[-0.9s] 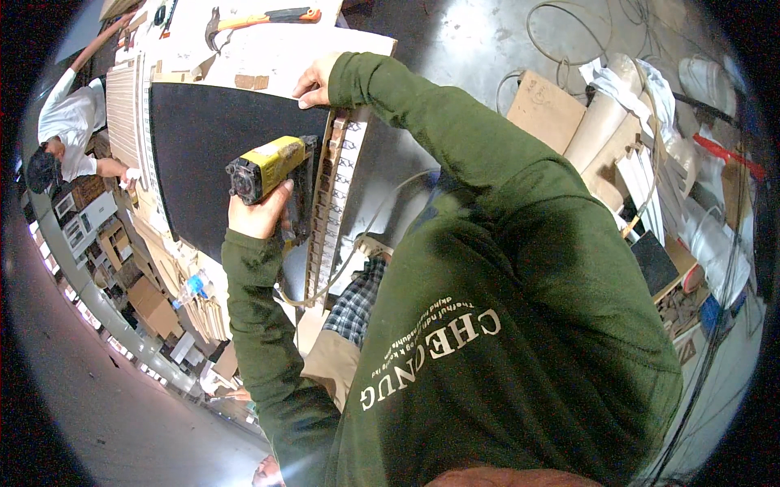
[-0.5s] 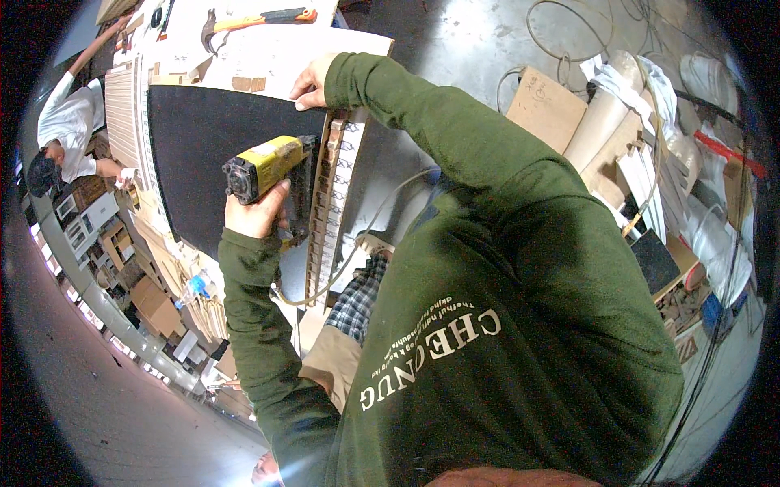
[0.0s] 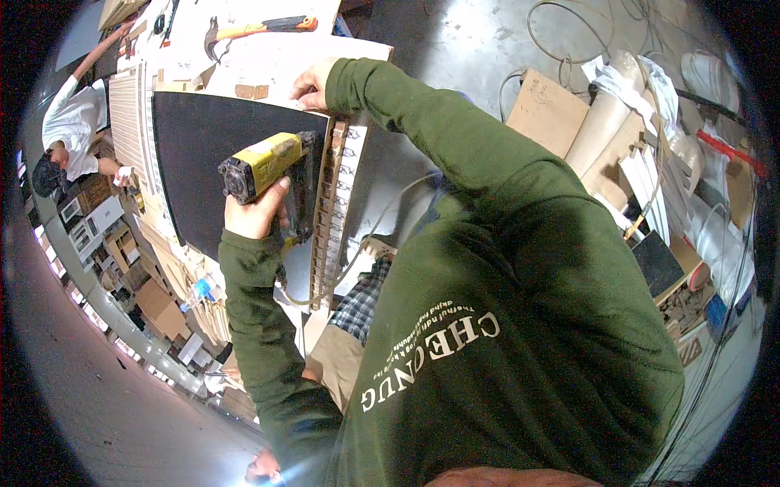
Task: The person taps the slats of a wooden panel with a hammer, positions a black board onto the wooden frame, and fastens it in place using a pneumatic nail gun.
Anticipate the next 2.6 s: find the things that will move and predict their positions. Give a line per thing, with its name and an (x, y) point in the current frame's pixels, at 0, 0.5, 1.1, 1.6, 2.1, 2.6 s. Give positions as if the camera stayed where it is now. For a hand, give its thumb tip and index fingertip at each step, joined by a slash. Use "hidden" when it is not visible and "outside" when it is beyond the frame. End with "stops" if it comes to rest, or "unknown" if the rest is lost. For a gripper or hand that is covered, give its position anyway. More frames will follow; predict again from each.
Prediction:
yellow pneumatic nail gun: (266, 166) (271, 156) (204, 254) (148, 291) (170, 258) (170, 255)
left hand: (284, 181)/(279, 166) (290, 171)/(285, 158) (217, 262)/(208, 244) (154, 290)/(159, 289) (175, 254)/(181, 256) (176, 252)/(181, 255)
right hand: (304, 107)/(296, 98) (318, 83)/(288, 85) (299, 97)/(284, 86) (204, 154)/(189, 136) (195, 149)/(177, 137) (194, 151)/(176, 139)

